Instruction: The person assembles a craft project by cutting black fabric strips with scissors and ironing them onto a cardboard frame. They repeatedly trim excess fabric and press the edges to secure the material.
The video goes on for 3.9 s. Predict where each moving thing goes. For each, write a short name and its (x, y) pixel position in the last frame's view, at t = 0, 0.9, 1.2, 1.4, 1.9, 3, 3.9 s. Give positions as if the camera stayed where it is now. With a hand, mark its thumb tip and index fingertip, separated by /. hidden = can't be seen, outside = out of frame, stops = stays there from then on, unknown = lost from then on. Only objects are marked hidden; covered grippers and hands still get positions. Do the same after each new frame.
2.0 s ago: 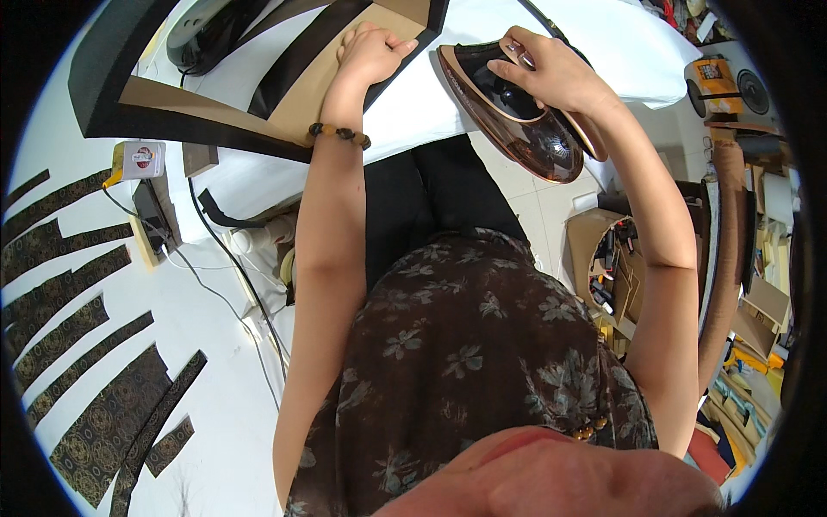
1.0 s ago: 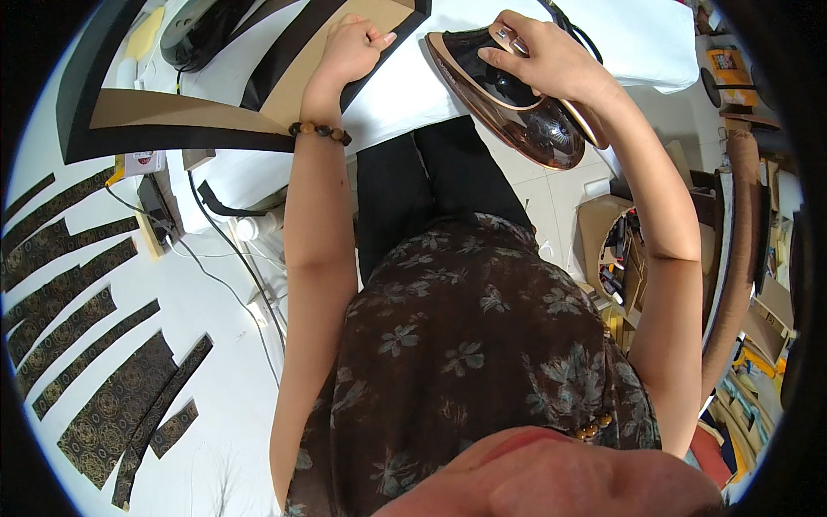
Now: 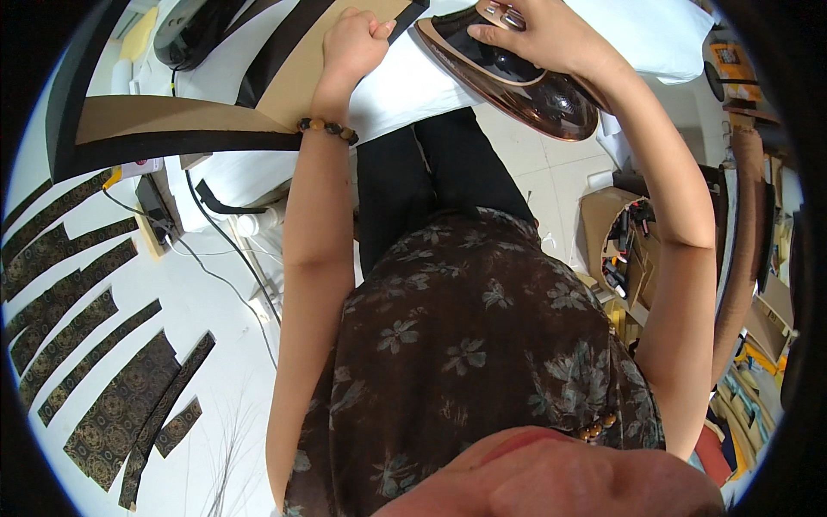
black and copper iron: (510, 70) (476, 54) (481, 48) (485, 66) (473, 58) (459, 48) (584, 126)
cardboard frame covered in black fabric: (233, 71) (237, 74) (240, 67) (244, 73) (243, 79) (245, 64) (222, 57)
left hand: (390, 24)/(368, 36) (385, 26)/(372, 32) (387, 32)/(368, 42) (383, 32)/(365, 44) (380, 32)/(366, 42) (386, 28)/(378, 35) (301, 119)/(208, 161)
right hand: (482, 30)/(506, 22) (423, 4)/outside (434, 4)/outside (437, 13)/(467, 4) (418, 6)/outside outside (589, 113)/(606, 100)

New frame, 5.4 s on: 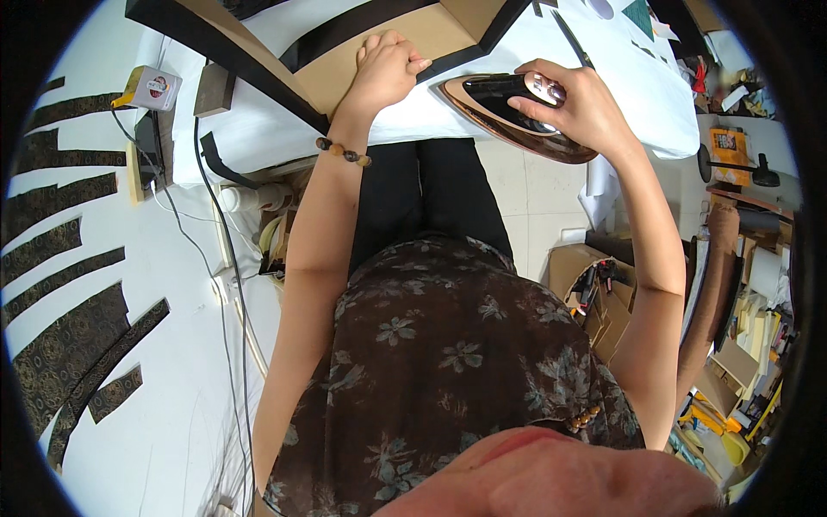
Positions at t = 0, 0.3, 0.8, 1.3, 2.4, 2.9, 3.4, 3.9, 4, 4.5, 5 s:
black and copper iron: (517, 114) (504, 98) (520, 107) (525, 145) (485, 80) (482, 74) (497, 97) (462, 79) (461, 79) (428, 124) (406, 123)
cardboard frame covered in black fabric: (329, 39) (332, 40) (333, 43) (286, 58) (293, 63) (300, 48) (323, 43) (303, 46) (303, 46) (303, 46) (309, 68)
left hand: (424, 61)/(414, 58) (424, 59)/(412, 55) (423, 54)/(417, 52) (424, 63)/(409, 60) (410, 43)/(404, 42) (405, 25)/(397, 29) (396, 103)/(390, 70) (391, 140)/(398, 117) (376, 167)/(383, 157) (316, 141)/(306, 120) (326, 142)/(317, 118)
right hand: (516, 103)/(528, 80) (499, 82)/(512, 63) (528, 101)/(533, 77) (538, 147)/(545, 120) (485, 71)/(494, 47) (463, 55)/(495, 38) (480, 71)/(500, 55) (443, 45)/(468, 32) (439, 40)/(467, 29) (399, 90)/(418, 71) (345, 90)/(371, 73)

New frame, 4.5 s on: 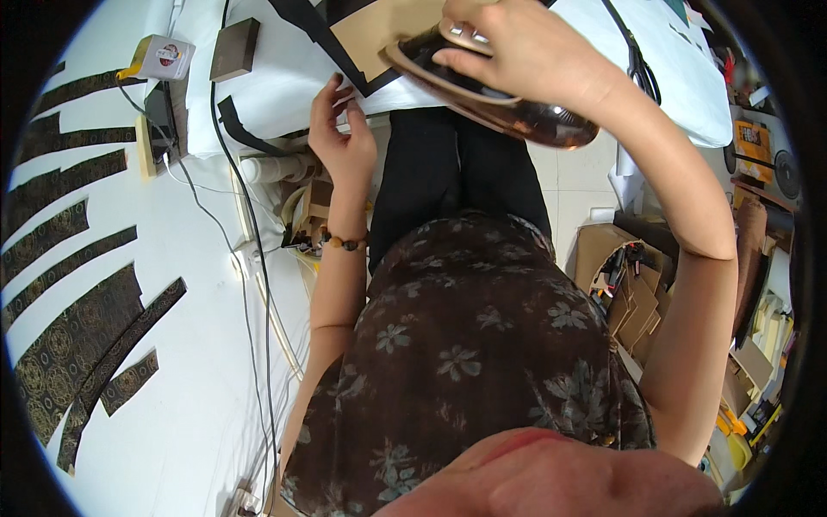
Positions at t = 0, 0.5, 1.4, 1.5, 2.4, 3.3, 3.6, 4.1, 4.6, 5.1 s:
black and copper iron: (486, 85) (460, 83) (452, 91) (453, 88) (485, 102) (539, 131) (559, 118) (542, 156) (518, 180) (518, 175)
cardboard frame covered in black fabric: (362, 26) (345, 24) outside outside (386, 23) (386, 23) (386, 23) outside outside outside
left hand: (350, 104)/(339, 81) (361, 106)/(351, 79) (353, 88)/(353, 91) (354, 87)/(355, 91) (318, 86)/(305, 73) (311, 81)/(296, 74) (372, 75)/(402, 50) (437, 110)/(435, 95) (472, 101)/(471, 93) (485, 83)/(476, 71)
right hand: (455, 46)/(473, 29) (392, 44)/(419, 28) (420, 11)/(434, 32) (420, 9)/(431, 32) (510, 98)/(525, 71) (558, 145)/(576, 113) (586, 130)/(601, 100) (603, 154)/(587, 155) (566, 170)/(554, 171) (559, 170)/(552, 153)

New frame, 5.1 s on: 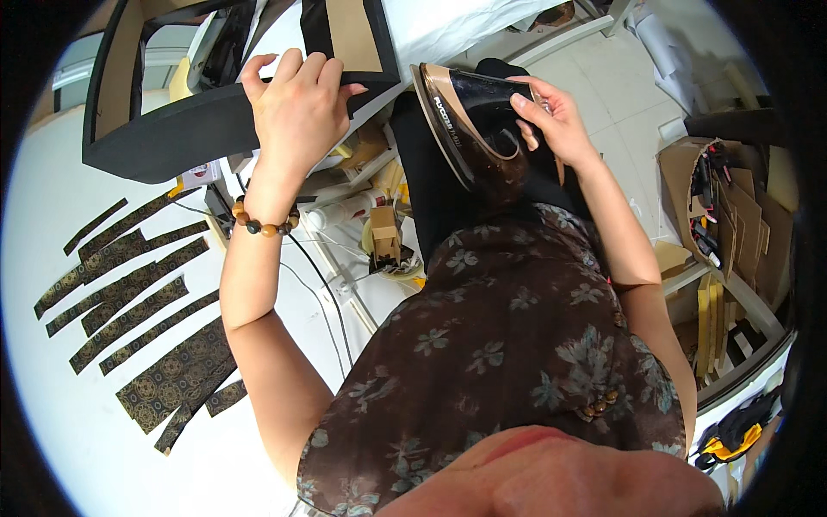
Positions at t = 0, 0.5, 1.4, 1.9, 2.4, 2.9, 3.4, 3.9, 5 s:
black and copper iron: (476, 127) (469, 113) (505, 87) (493, 79) (479, 58) (506, 81) (505, 88) (503, 92) (512, 57)
cardboard frame covered in black fabric: (233, 71) (231, 65) (243, 66) (270, 58) (284, 72) (366, 52) (404, 34) (413, 30) (296, 75)
left hand: (352, 81)/(332, 81) (359, 81)/(339, 84) (388, 81)/(376, 79) (423, 100)/(426, 64) (340, 112)/(320, 83) (362, 110)/(350, 96) (363, 107)/(348, 91) (364, 108)/(348, 93) (357, 113)/(341, 92)
right hand: (512, 97)/(501, 85) (496, 84)/(487, 68) (550, 41)/(539, 57) (539, 34)/(526, 56) (534, 15)/(521, 31) (544, 2)/(530, 22) outside/(524, 19) outside/(533, 26) outside/(543, 25)

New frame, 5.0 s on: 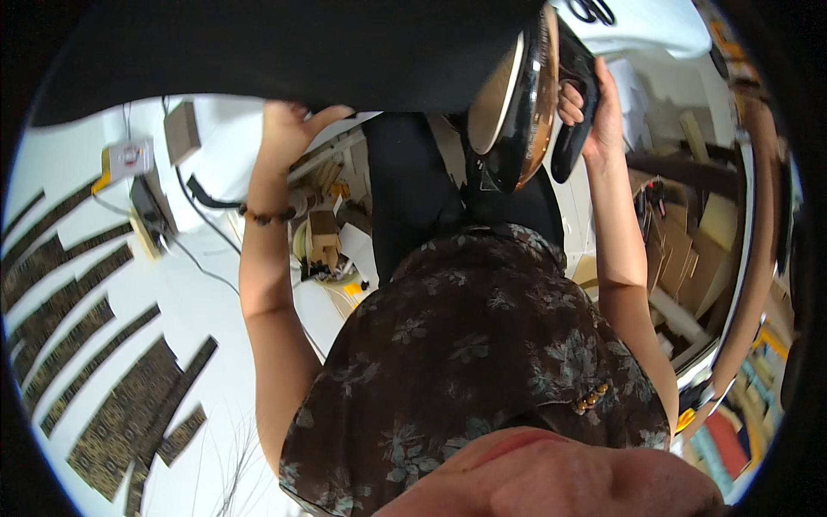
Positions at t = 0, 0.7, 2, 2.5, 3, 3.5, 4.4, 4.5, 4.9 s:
black and copper iron: (530, 97) (487, 107) (539, 34) (534, 26) hidden hidden (101, 36) (101, 36) outside
cardboard frame covered in black fabric: (291, 52) outside outside (317, 5) outside outside outside outside outside
left hand: (348, 114)/(333, 85) (326, 112)/(298, 72) (345, 145)/(330, 140) (404, 102)/(422, 92) (413, 98)/(416, 92) (423, 83)/(444, 78) (355, 130)/(382, 136) (318, 139)/(345, 143) outside
right hand: (602, 61)/(573, 79) (551, 76)/(530, 85) outside outside unknown

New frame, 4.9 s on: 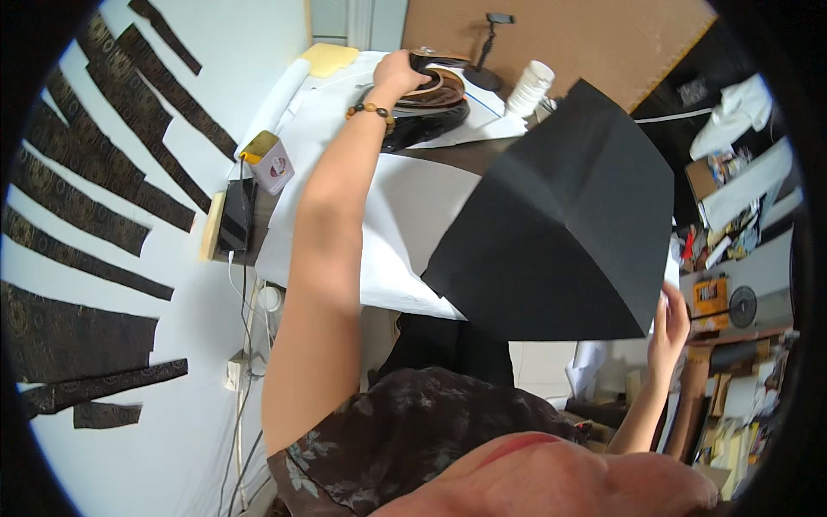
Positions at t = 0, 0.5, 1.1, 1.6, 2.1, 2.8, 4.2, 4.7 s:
black and copper iron: (429, 85) (430, 90) (466, 194) (466, 194) (466, 194) (466, 194) hidden hidden
cardboard frame covered in black fabric: (562, 220) (566, 225) (538, 226) (598, 236) (586, 255) (573, 269) (468, 186) (414, 203)
left hand: (426, 78)/(407, 61) (433, 67)/(404, 43) (338, 261)/(337, 245) (392, 305)/(334, 195) (379, 280)/(361, 189) (486, 296)/(393, 123) (434, 294)/(385, 208) (420, 324)/(356, 298)
right hand: (662, 294)/(663, 277) (639, 281)/(660, 255) (683, 96)/(692, 73) (745, 144)/(750, 137) (717, 173)/(721, 170) (698, 169)/(709, 159) (607, 177)/(605, 171) (557, 152)/(565, 146)

